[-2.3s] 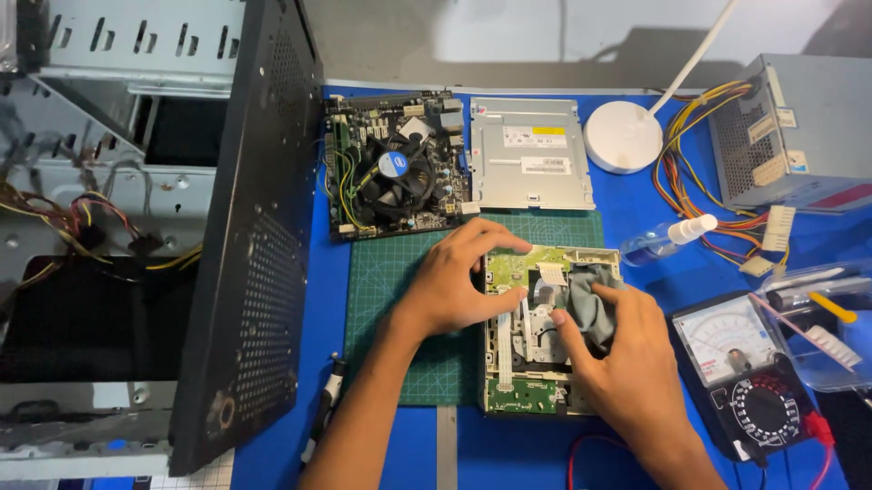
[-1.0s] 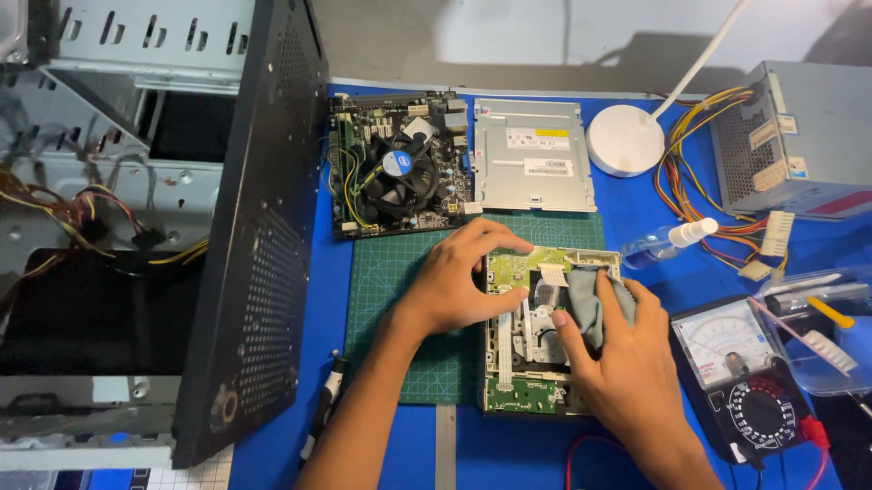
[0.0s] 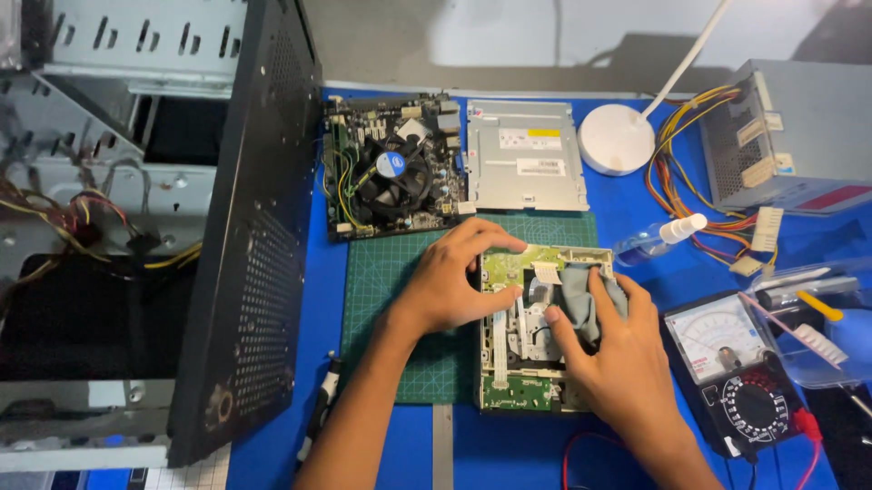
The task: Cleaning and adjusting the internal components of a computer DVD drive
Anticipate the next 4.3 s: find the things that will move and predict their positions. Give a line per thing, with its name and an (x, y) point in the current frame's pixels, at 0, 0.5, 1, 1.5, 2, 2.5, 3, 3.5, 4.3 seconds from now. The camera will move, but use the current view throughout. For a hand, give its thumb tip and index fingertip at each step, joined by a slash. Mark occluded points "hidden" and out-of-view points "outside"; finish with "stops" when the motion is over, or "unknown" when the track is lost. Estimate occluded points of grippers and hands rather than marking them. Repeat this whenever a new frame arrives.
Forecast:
grey cleaning cloth: (585, 302) (585, 304) (585, 306) (585, 304) (597, 303) (611, 301) (601, 308) (584, 337) (600, 335)
right hand: (555, 318)/(592, 271) (559, 317)/(593, 280) (560, 316)/(596, 288) (558, 317)/(594, 273) (621, 299)/(620, 324) (605, 307)/(613, 287) (589, 325)/(567, 307) (593, 327)/(600, 348) (601, 339)/(578, 348)

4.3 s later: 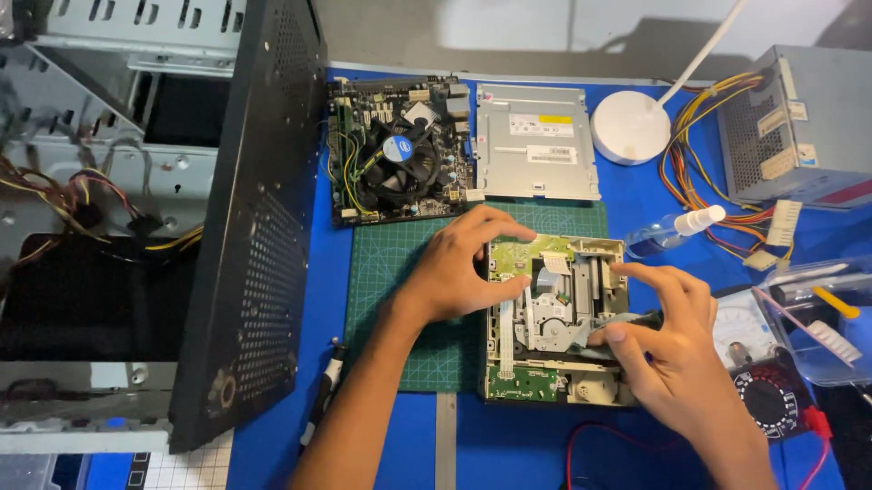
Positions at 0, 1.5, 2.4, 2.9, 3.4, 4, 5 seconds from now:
grey cleaning cloth: (609, 328) (606, 329) (628, 331) (627, 336) (627, 330) (627, 324) (619, 318)
right hand: (611, 332)/(586, 340) (617, 315)/(627, 333) (631, 306)/(641, 349) (605, 335)/(606, 315) (615, 336)/(619, 322) (602, 331)/(622, 284) (619, 336)/(602, 300)

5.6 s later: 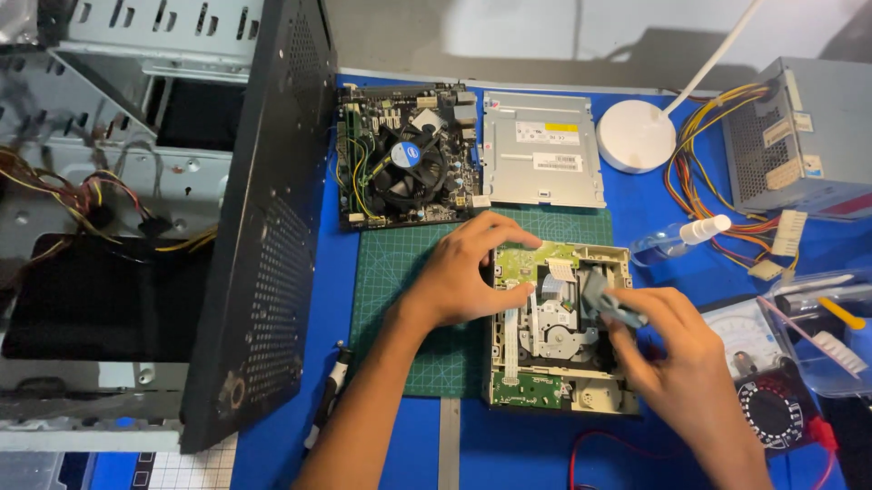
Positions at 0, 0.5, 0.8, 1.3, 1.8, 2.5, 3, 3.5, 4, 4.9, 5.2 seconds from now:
grey cleaning cloth: (606, 302) (593, 300) (590, 301) (582, 298) (582, 298) (584, 293) (594, 292) stops
right hand: (617, 327)/(610, 294) (589, 335)/(591, 296) (579, 339)/(584, 283) (573, 324)/(577, 277) (569, 327)/(580, 278) (564, 329)/(581, 290) (564, 327)/(592, 266) (559, 334)/(587, 270) (559, 333)/(588, 279) (555, 334)/(589, 282) (554, 338)/(587, 281)

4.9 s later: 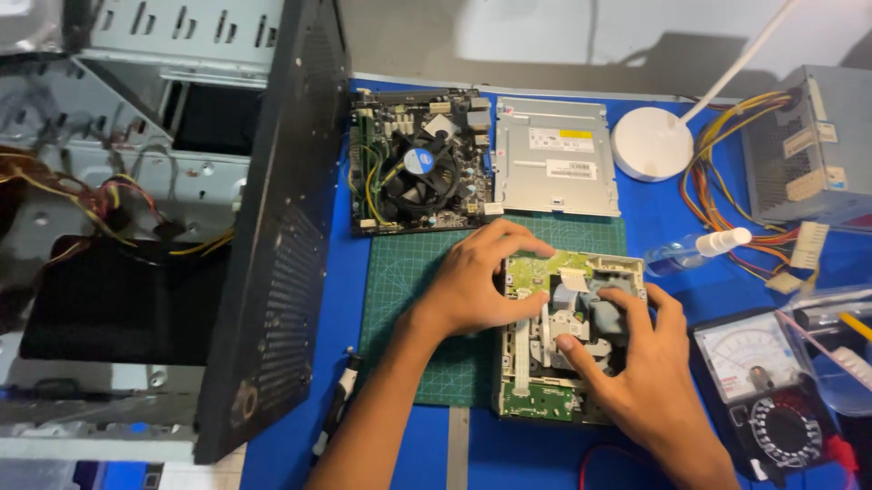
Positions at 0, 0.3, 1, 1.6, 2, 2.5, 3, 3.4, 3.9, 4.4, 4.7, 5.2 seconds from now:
grey cleaning cloth: (609, 310) (610, 308) (608, 311) (610, 306) (610, 309) (611, 310) (610, 305) (605, 310) (604, 318) (588, 314) (589, 320) (577, 327)
right hand: (566, 344)/(602, 292) (565, 349)/(599, 291) (564, 348)/(601, 299) (565, 348)/(598, 289) (563, 347)/(599, 291) (564, 346)/(600, 294) (564, 348)/(598, 294) (563, 347)/(606, 311) (589, 334)/(610, 333) (579, 345)/(582, 328) (583, 344)/(584, 331) (584, 348)/(571, 325)

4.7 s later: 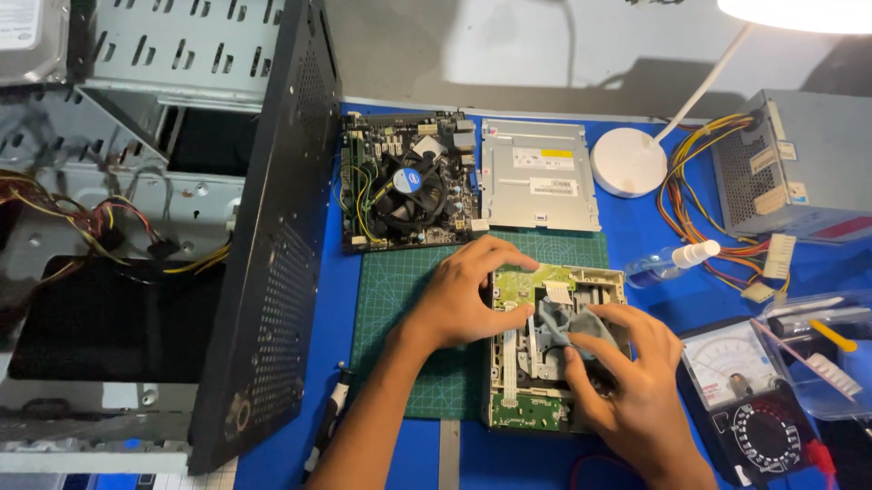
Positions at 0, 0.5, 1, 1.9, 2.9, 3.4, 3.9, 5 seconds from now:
grey cleaning cloth: (574, 331) (562, 338) (575, 345) (570, 338) (574, 348) (566, 336) (571, 348) (593, 342)
right hand: (569, 354)/(569, 341) (570, 358)/(556, 336) (562, 367)/(548, 343) (545, 380)/(536, 337) (540, 381)/(548, 327) (553, 367)/(549, 343) (565, 374)/(550, 352) (585, 355)/(572, 334)

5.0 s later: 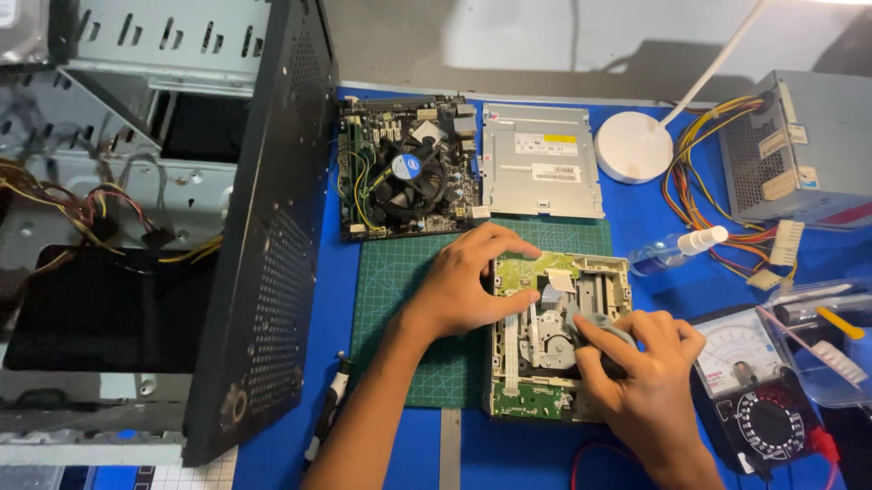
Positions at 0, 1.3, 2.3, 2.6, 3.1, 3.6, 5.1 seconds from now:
grey cleaning cloth: (594, 331) (571, 339) (570, 338) (574, 342) stops
right hand: (587, 344)/(573, 323) (543, 382)/(539, 347) (540, 383)/(536, 337) (543, 375)/(541, 328) (546, 364)/(553, 335) (552, 358)/(556, 326) (556, 356)/(563, 320)

